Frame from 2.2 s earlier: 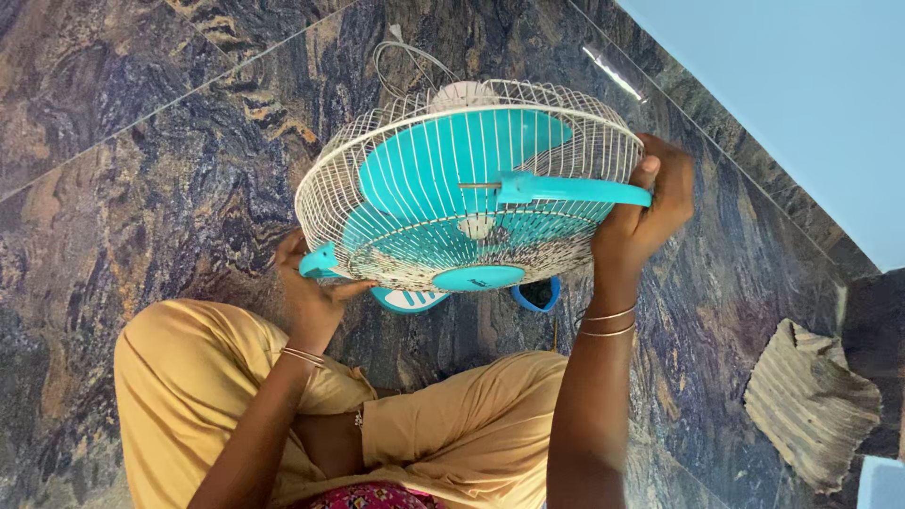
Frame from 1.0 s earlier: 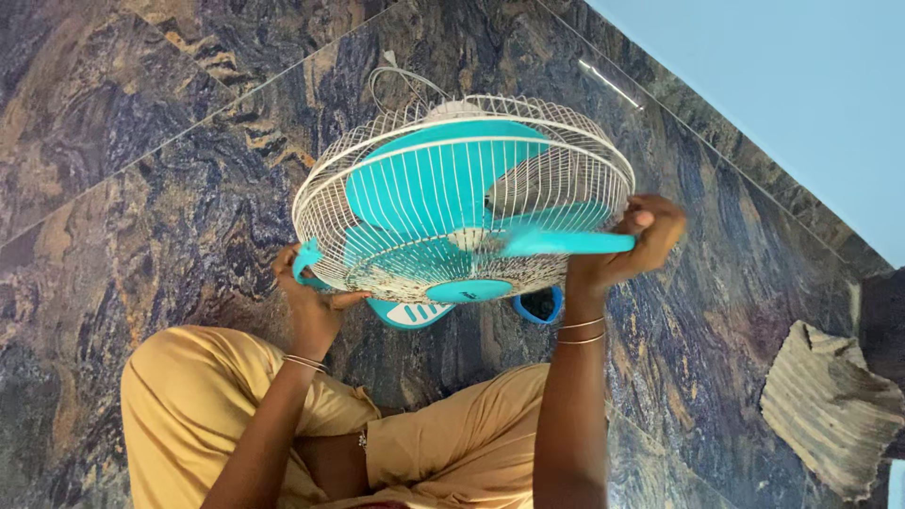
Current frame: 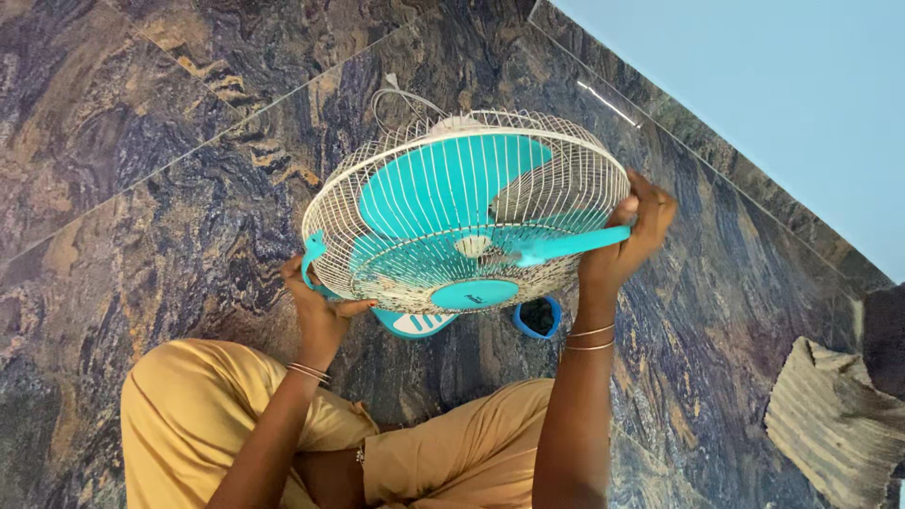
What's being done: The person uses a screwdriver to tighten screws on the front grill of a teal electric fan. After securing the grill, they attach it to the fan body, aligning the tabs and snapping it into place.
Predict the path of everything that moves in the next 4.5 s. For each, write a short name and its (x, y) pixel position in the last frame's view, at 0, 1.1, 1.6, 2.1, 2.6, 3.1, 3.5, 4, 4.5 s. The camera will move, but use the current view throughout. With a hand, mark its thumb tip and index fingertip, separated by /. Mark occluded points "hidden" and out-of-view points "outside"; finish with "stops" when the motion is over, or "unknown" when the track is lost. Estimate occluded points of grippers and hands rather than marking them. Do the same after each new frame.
teal plastic rim band: (573, 245) (539, 251) (531, 251) (538, 246) (535, 262) (532, 279) (515, 283) (511, 249) (513, 248)
right hand: (630, 200)/(626, 172) (596, 204)/(613, 160) (590, 205)/(614, 169) (595, 204)/(615, 168) (594, 211)/(617, 167) (590, 225)/(610, 177) (578, 228)/(604, 188) (588, 203)/(603, 197) (587, 201)/(607, 192)

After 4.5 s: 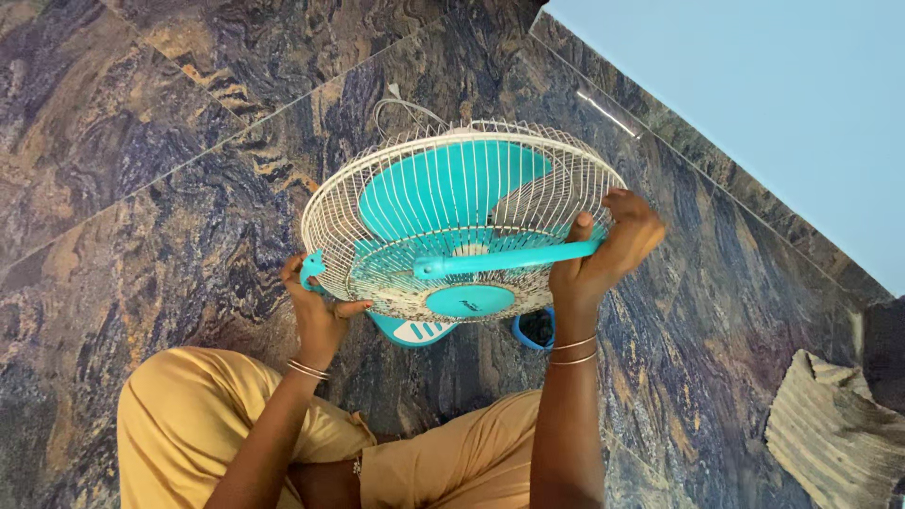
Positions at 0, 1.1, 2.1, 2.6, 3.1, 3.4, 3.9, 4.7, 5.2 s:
teal plastic rim band: (509, 259) (518, 256) (497, 248) (500, 232) (498, 245) (504, 266) (492, 249) (493, 233) (502, 231)
left hand: (374, 303)/(301, 258) (371, 306)/(298, 259) (364, 297)/(293, 254) (373, 299)/(303, 257) (374, 301)/(309, 260) (377, 303)/(308, 261) (373, 301)/(305, 262) (361, 302)/(306, 254) (301, 238)/(300, 239)
right hand: (582, 211)/(603, 203) (571, 208)/(597, 158) (544, 207)/(592, 155) (559, 197)/(583, 188) (555, 202)/(585, 208) (557, 219)/(594, 175) (566, 209)/(586, 189) (587, 198)/(588, 205) (590, 195)/(587, 204)

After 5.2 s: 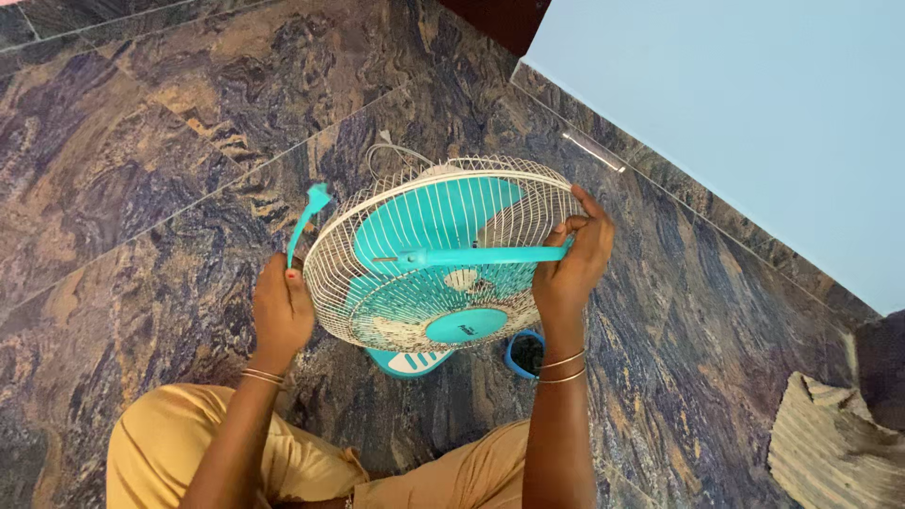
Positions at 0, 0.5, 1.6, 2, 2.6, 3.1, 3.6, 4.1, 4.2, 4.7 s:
left hand: (298, 271)/(297, 274) (305, 254)/(311, 248) (317, 243)/(327, 217) (327, 239)/(336, 209) (327, 233)/(340, 211) (325, 242)/(339, 218) (320, 247)/(336, 216) (326, 239)/(339, 222) (328, 242)/(339, 222) (333, 242)/(337, 226)

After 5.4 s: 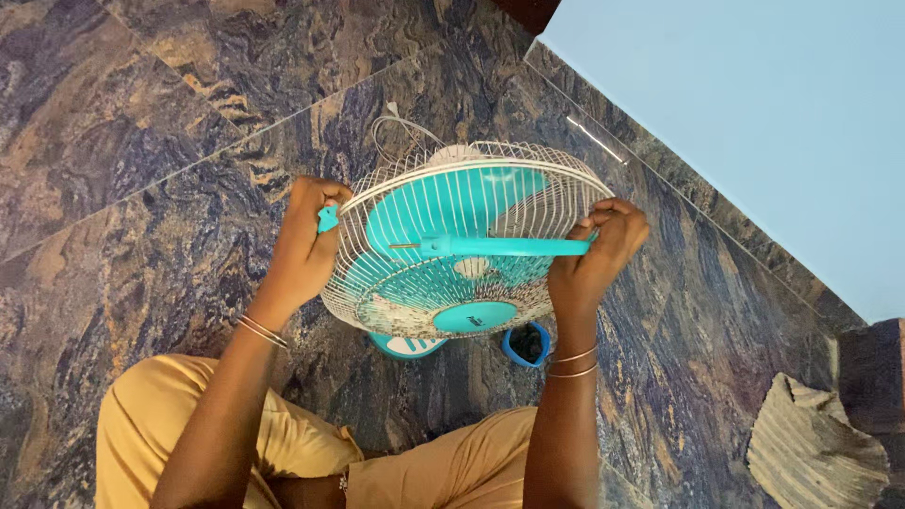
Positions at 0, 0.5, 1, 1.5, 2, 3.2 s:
white wire front grill with teal badge: (465, 256) (453, 294) (439, 316) (436, 284) (447, 293) (388, 354)
teal plastic rim band: (506, 246) (485, 299) (470, 295) (463, 273) (470, 238) (458, 433)
left hand: (334, 222)/(344, 199) (313, 288)/(312, 243) (324, 299)/(315, 266) (326, 253)/(327, 229) (329, 261)/(328, 259) (294, 281)/(294, 285)
right hand: (590, 212)/(588, 219) (559, 269)/(560, 272) (528, 279)/(533, 288) (522, 254)/(524, 259) (531, 245)/(536, 247) (466, 285)/(473, 274)

